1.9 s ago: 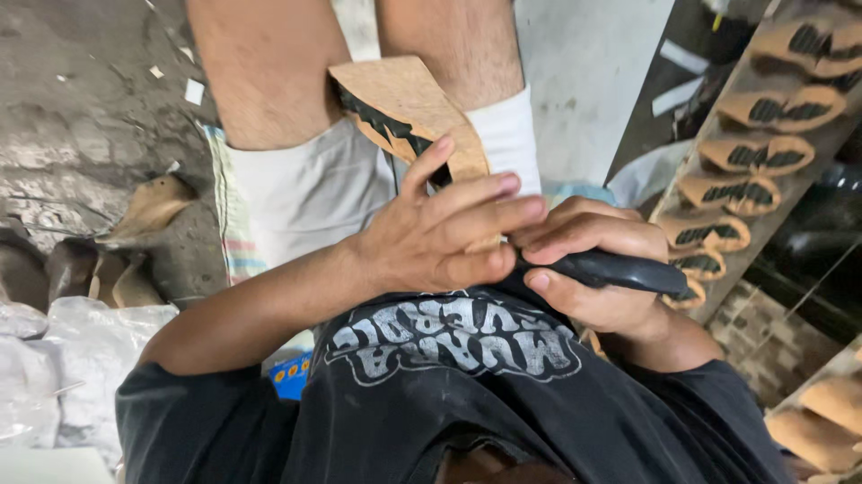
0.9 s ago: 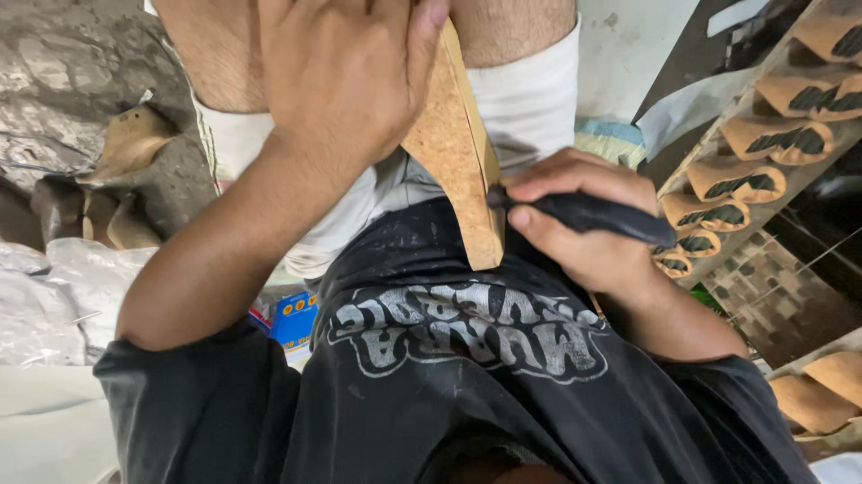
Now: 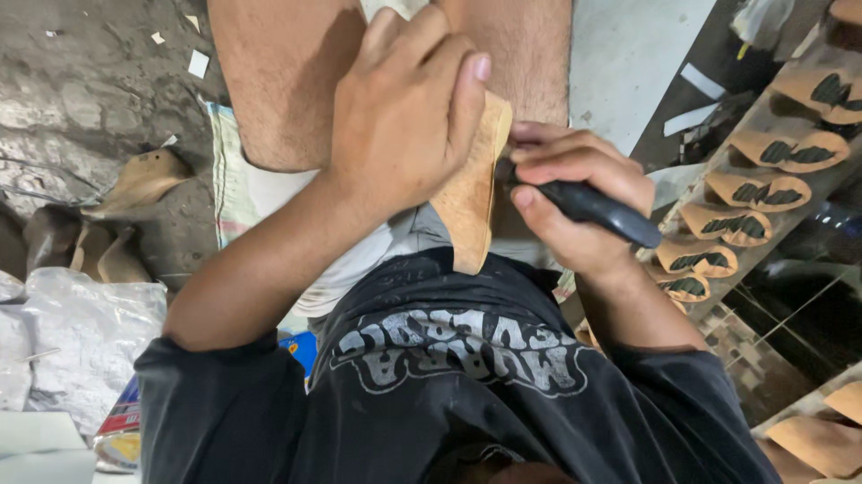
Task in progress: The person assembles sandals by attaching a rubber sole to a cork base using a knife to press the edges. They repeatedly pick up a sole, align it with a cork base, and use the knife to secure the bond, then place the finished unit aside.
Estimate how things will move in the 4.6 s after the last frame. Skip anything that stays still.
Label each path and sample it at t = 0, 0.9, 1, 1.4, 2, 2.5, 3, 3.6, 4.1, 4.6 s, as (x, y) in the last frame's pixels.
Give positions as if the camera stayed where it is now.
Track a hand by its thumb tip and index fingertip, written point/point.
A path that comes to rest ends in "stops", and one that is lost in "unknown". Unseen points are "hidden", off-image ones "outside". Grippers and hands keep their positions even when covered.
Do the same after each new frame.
black cobbler's hammer: (572, 200) (671, 272) (640, 289) (614, 273) (608, 195) (670, 81) (581, 154) (666, 289) (466, 129) (511, 213)
cork wedge with tan sole attached: (469, 181) (525, 167) (548, 145) (564, 139) (549, 147) (464, 130) (434, 121) (443, 115) (366, 86) outside
left hand: (467, 72)/(458, 77) (481, 242)/(503, 180) (508, 214)/(548, 172) (534, 215)/(571, 193) (525, 222)/(557, 210) (432, 201)/(430, 123) (416, 171)/(363, 93) (416, 162)/(365, 82) (405, 140)/(364, 60) (279, 5)/outside
right hand: (515, 194)/(526, 174) (621, 288)/(630, 256) (601, 285)/(611, 262) (582, 266)/(591, 248) (584, 187)/(585, 174) (609, 89)/(623, 68) (490, 148)/(492, 132) (344, 208)/(322, 175) (348, 154)/(336, 133) (528, 244)/(517, 192)

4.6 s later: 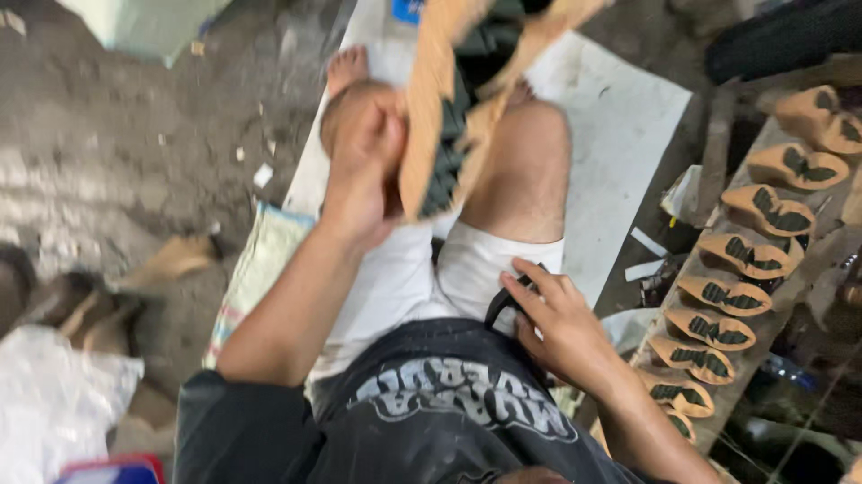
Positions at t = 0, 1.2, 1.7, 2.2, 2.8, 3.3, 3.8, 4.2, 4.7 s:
cork wedge base: hidden hidden hidden hidden (490, 2) outside outside outside (407, 281)
tan rubber sole: hidden hidden hidden hidden outside outside outside outside (527, 15)
left hand: (395, 122)/(415, 108) (469, 138)/(458, 115) (479, 127)/(473, 102) (520, 127)/(524, 83) (475, 51)/outside outside outside outside (550, 137)/(504, 5)

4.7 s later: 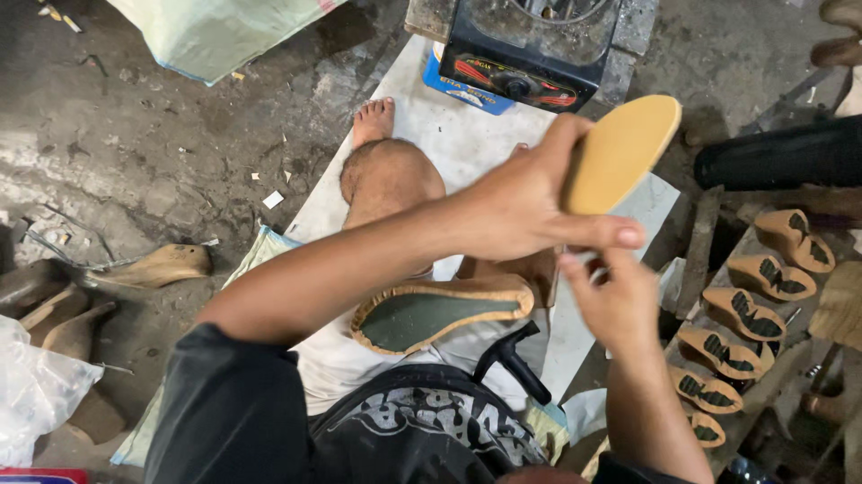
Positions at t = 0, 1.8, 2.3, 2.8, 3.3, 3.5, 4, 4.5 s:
cork wedge base: (438, 312) (438, 312) (438, 312) (487, 309) (528, 236) (528, 240) (524, 227) (530, 224)
tan rubber sole: (620, 155) hidden hidden (702, 304) (645, 326) (595, 327) (530, 308) (527, 301)
left hand: (628, 245)/(596, 140) (543, 31)/(525, 15) unknown

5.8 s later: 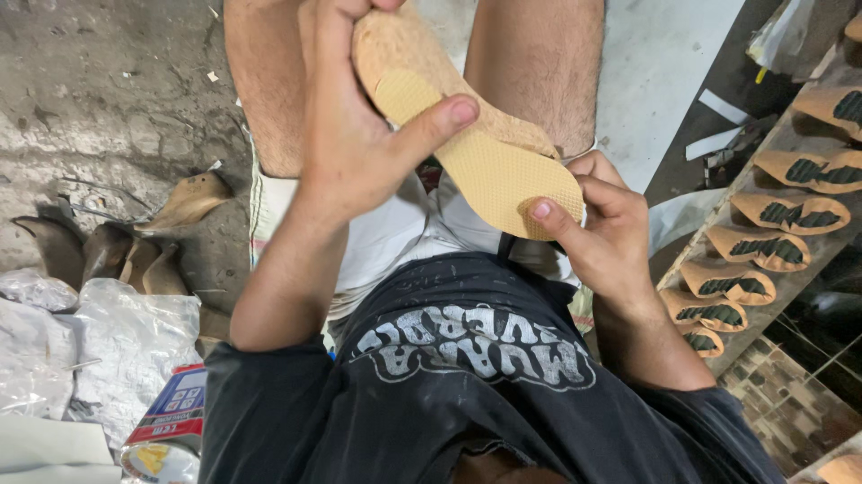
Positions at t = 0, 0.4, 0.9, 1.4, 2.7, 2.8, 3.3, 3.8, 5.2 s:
black cobbler's hammer: (506, 246) (506, 246) (506, 246) (506, 246) (506, 246) (506, 246) (506, 246) (559, 195) (490, 96)
cork wedge base: (451, 87) (480, 99) (514, 198) (519, 192) (528, 230) (533, 239) (546, 212) (463, 174) (460, 191)
tan rubber sole: (485, 164) (576, 157) (542, 229) (529, 231) (510, 252) (518, 250) (543, 209) (485, 113) (444, 153)
left hand: (470, 107)/(384, 13) (440, 164)/(363, 106) (511, 306)/(482, 183) (529, 280)/(513, 178) (490, 262)/(477, 201) (503, 258)/(491, 202) (541, 215)/(536, 177) (444, 57)/(468, 51) (408, 62)/(424, 59)
right hand: (537, 206)/(540, 196) (679, 160)/(669, 120) (575, 191)/(591, 158) (549, 194)/(571, 164) (532, 256)/(552, 185) (530, 256)/(545, 191) (545, 201)/(549, 171) (557, 213)/(568, 171) (464, 127)/(471, 112)

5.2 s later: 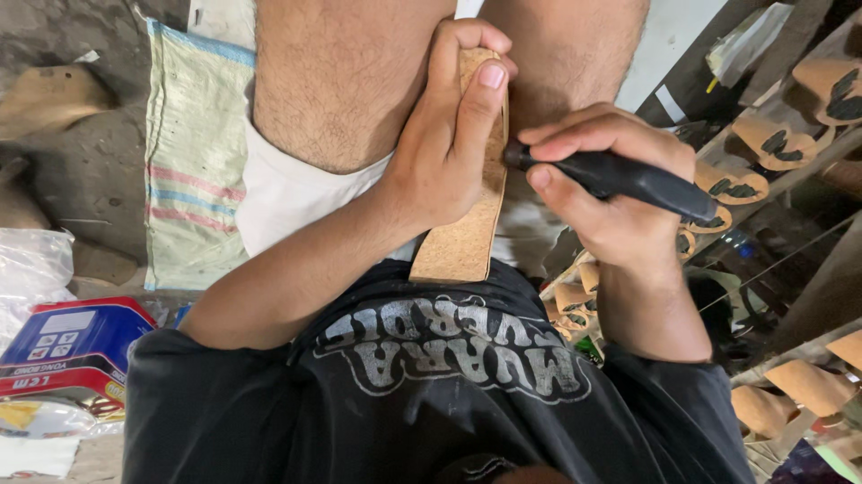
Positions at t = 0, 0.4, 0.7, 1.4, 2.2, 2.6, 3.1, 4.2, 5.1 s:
black cobbler's hammer: (606, 175) (615, 64) (686, 50) (732, 390) (607, 313) (620, 257) (666, 151) (728, 369) (652, 291)
cork wedge base: (469, 195) (472, 205) (492, 223) (654, 220) (555, 186) (562, 174) (556, 181) (742, 269) (625, 233)
tan rubber sole: (501, 195) (501, 207) (526, 226) (556, 210) (579, 197) (590, 173) (579, 196) (762, 294) (645, 248)
left hand: (489, 73)/(498, 60) (477, 72)/(490, 56) (551, 183)/(527, 65) (639, 299)/(698, 341) (595, 94)/(525, 97) (598, 102)/(538, 84) (584, 93)/(546, 64) (676, 324)/(702, 341) (581, 334)/(571, 347)
right hand: (533, 170)/(547, 155) (530, 80)/(536, 55) (607, 88)/(610, 44) (682, 386)/(698, 367) (566, 297)/(577, 286) (578, 236)/(587, 229) (622, 134)/(630, 119) (715, 371)/(722, 351) (631, 291)/(637, 277)

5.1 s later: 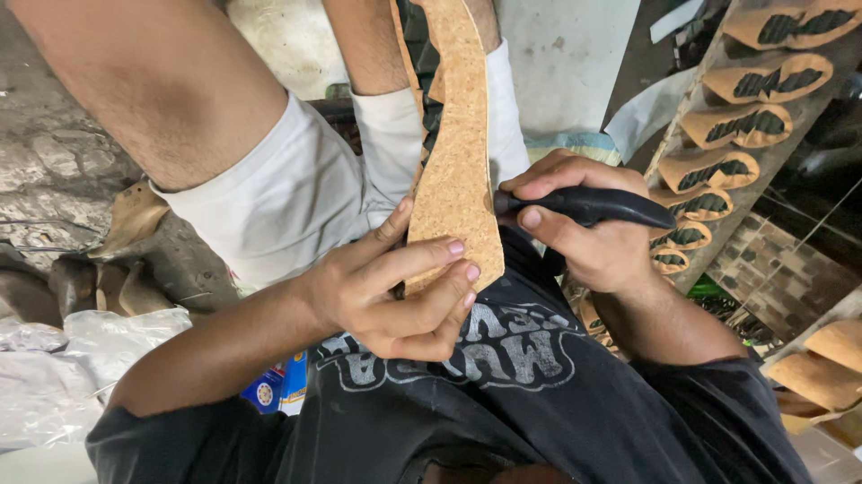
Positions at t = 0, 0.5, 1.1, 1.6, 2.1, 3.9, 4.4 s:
black cobbler's hammer: (583, 204) (586, 150) (531, 67) (361, 174) (435, 209) (481, 201) (481, 201)
cork wedge base: (454, 155) (452, 151) (236, 95) (179, 115) (239, 38) hidden hidden
tan rubber sole: (489, 161) (491, 156) (272, 125) (190, 167) (283, 69) hidden hidden
left hand: (455, 284)/(442, 302) (448, 284)/(433, 307) (233, 196)/(149, 116) (115, 200)/(164, 136) (319, 144)/(165, 63) (226, 25)/outside (251, 3)/outside
right hand: (528, 215)/(524, 196) (528, 155)/(526, 146) (454, 75)/(462, 60) (272, 164)/(248, 175) (238, 163)/(195, 137) unknown

